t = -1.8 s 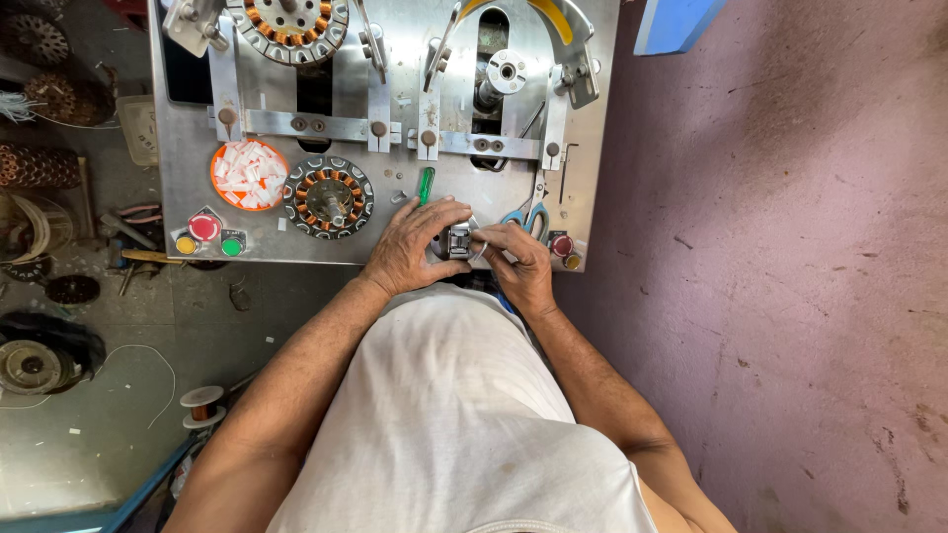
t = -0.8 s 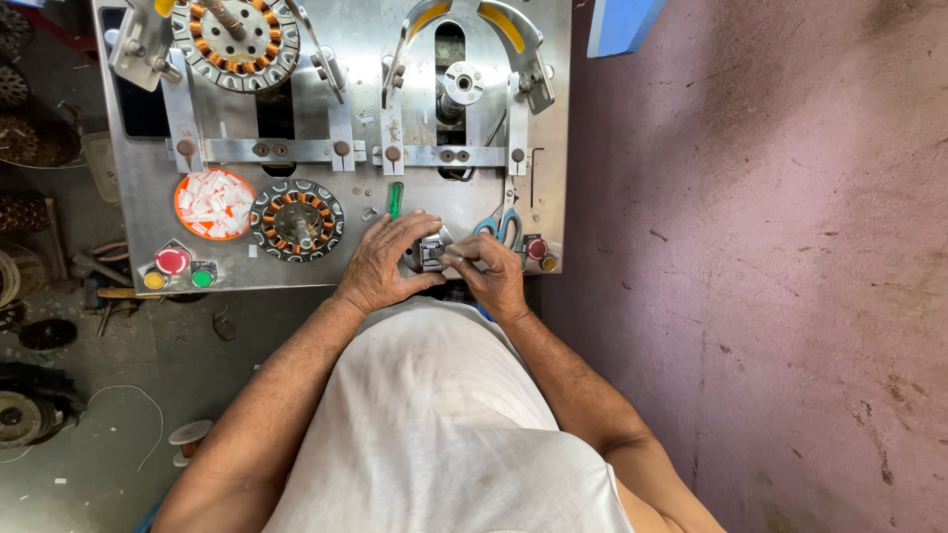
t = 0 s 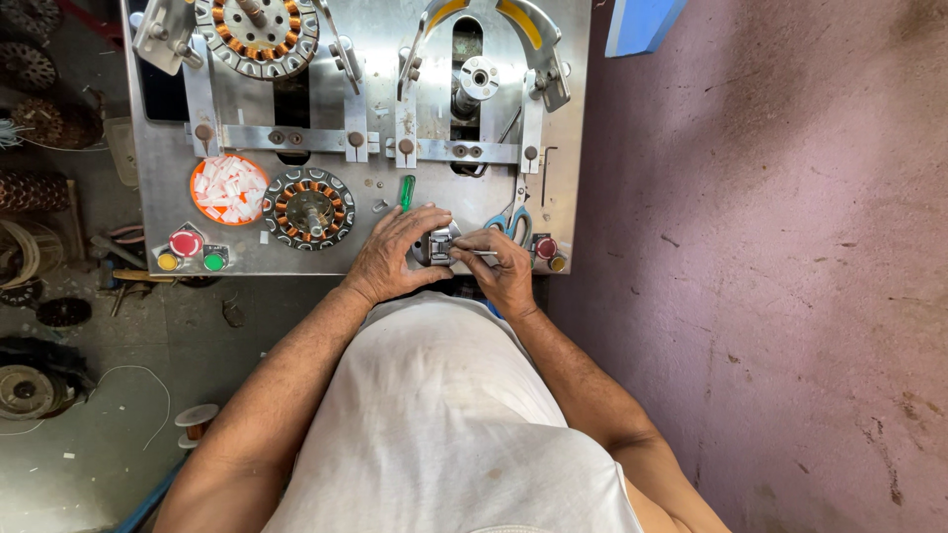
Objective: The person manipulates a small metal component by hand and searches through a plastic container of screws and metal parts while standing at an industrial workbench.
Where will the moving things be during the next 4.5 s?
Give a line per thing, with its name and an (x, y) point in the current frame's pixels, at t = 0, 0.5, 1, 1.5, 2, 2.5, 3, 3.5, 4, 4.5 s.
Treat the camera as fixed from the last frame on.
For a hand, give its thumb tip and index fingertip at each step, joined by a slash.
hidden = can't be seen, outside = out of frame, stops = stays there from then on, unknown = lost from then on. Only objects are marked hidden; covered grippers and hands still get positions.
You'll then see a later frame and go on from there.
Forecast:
round steel fixture with clamp head: (438, 246) (425, 235) (425, 235) (425, 235) (425, 235) (425, 235) (416, 233) (411, 247) (415, 255) (411, 244)
large steel hex key: (481, 253) (544, 203) (533, 198) (434, 272) (458, 207) (459, 217) (431, 225) (401, 246) stops
left hand: (450, 282)/(447, 219) (430, 273)/(412, 213) (358, 256)/(357, 242) (401, 256)/(413, 239) (390, 239)/(396, 229) (401, 244)/(400, 235) (395, 242)/(392, 232) (392, 262)/(381, 237) (445, 272)/(393, 226) (400, 257)/(403, 195)
right hand: (453, 254)/(459, 245) (534, 200)/(535, 188) (526, 195)/(528, 188) (410, 260)/(412, 249) (455, 224)/(449, 214) (446, 236)/(443, 225) (422, 236)/(410, 221) (396, 246)/(381, 234) (397, 263)/(397, 249) (397, 242)/(397, 230)

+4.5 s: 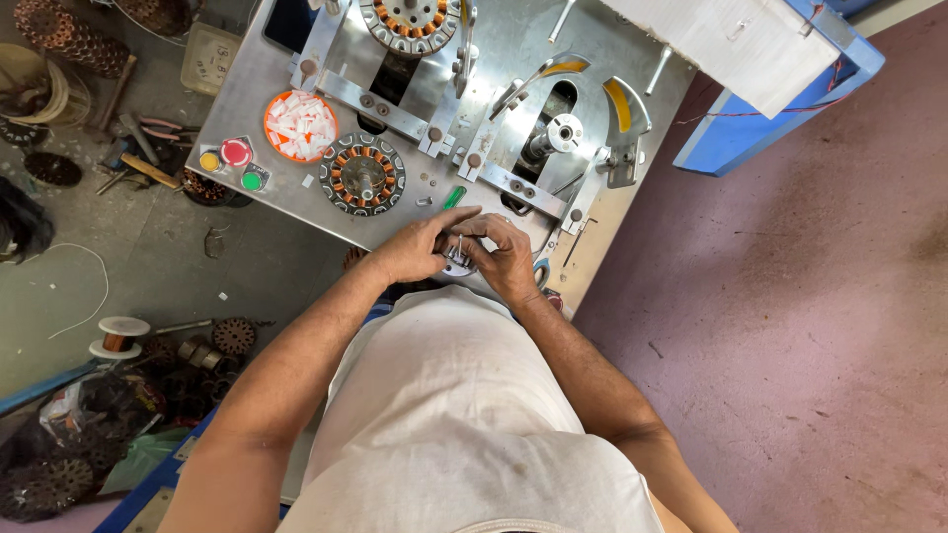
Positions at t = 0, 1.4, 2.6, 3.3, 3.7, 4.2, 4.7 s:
large steel hex key: (461, 246) (481, 230) (490, 234) (492, 235) (489, 241) (498, 250) (468, 275)
left hand: (442, 260)/(471, 209) (470, 265)/(464, 222) (467, 265)/(471, 225) (465, 276)/(470, 216) (470, 274)/(467, 214) (456, 277)/(477, 226) (451, 280)/(483, 231)
right hand: (454, 243)/(461, 233) (465, 239)/(485, 234) (505, 240)/(496, 231) (502, 241)/(486, 231) (486, 252)/(489, 234) (495, 264)/(496, 249) (468, 281)/(471, 273)

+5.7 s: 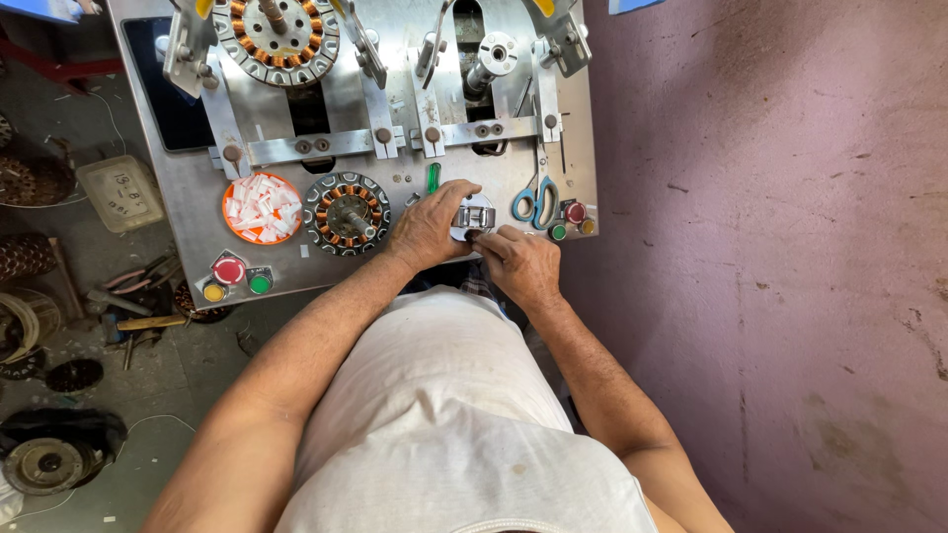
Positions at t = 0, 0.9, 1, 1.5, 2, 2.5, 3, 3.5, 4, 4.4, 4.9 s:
round steel fixture with clamp head: (474, 216) (482, 212) (484, 209) (502, 191) (493, 193) (475, 197) (467, 201) (467, 203) (476, 169) (524, 178) (571, 48)
large steel hex key: (477, 240) (480, 242) (490, 239) (535, 167) (520, 166) (520, 166) (520, 166) (520, 166) (520, 166) (520, 166) hidden
left hand: (477, 250)/(475, 188) (480, 238)/(482, 183) (486, 240)/(485, 180) (521, 221)/(501, 163) (523, 227)/(476, 164) (512, 213)/(439, 165) (500, 208)/(443, 174) (498, 219)/(449, 171) (491, 208)/(475, 118) (517, 169)/(566, 131) (529, 64)/outside
right hand: (476, 245)/(482, 241) (479, 246)/(486, 243) (492, 240)/(500, 239) (545, 162)/(544, 154) (513, 195)/(513, 187) (583, 124)/(580, 125) (567, 112)/(570, 104) (582, 128)/(579, 118) (521, 225)/(511, 178) (499, 218)/(524, 177) (565, 83)/(589, 82)

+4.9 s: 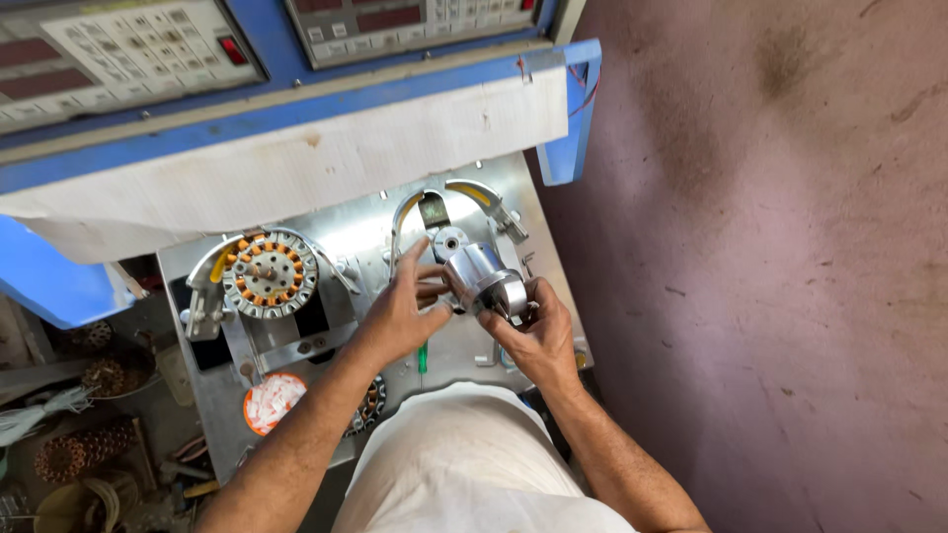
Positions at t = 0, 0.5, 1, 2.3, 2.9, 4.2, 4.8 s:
round steel fixture with clamp head: (486, 281) (447, 205) (446, 189) hidden hidden hidden hidden
left hand: (451, 304)/(426, 236) (437, 179)/(438, 189) (409, 127)/(399, 123) (394, 120)/(388, 114) (390, 123)/(383, 118) (394, 365)/(389, 355) (395, 381)/(398, 351)
right hand: (485, 314)/(510, 303) (430, 219)/(452, 208) (434, 184)/(442, 180) (428, 205)/(424, 208) (431, 206)/(436, 205) (537, 343)/(539, 328) (514, 360)/(507, 342)

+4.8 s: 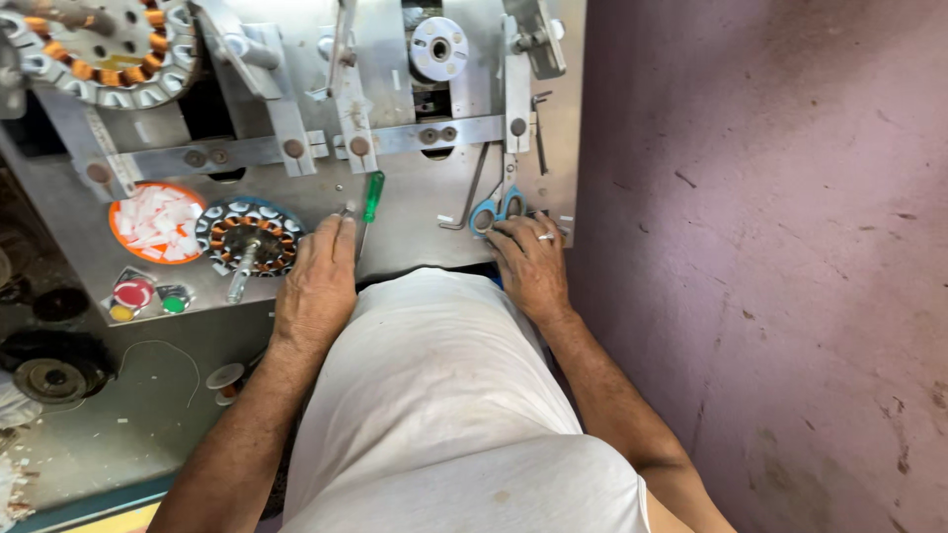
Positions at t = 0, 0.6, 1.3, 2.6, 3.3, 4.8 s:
small dark bolt: hidden hidden (367, 238) (445, 239) (447, 221) hidden
left hand: (340, 259)/(346, 222) (332, 246)/(336, 215) (342, 260)/(335, 235) (349, 226)/(347, 221) (345, 214)/(345, 210) unknown
right hand: (491, 252)/(487, 232) (403, 268)/(396, 253) (371, 236)/(359, 231) (456, 251)/(449, 234) (452, 239)/(447, 221) outside

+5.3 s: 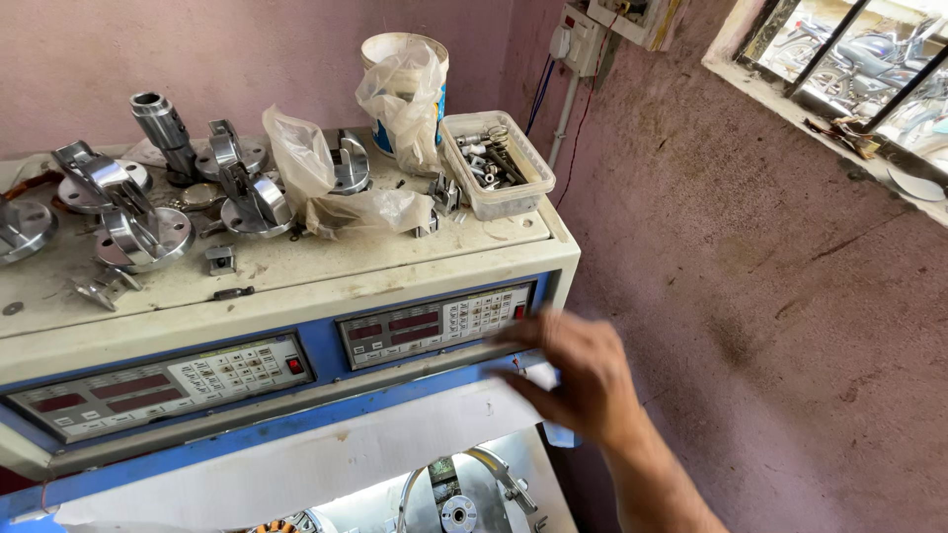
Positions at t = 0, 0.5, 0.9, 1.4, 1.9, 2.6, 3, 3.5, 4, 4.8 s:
clear plastic container of screws and parts: (495, 161) (486, 175) (548, 327) outside outside outside outside outside stops
right hand: (493, 359)/(500, 326) (512, 213)/(518, 196) (574, 399)/(575, 389) outside outside outside outside outside outside outside

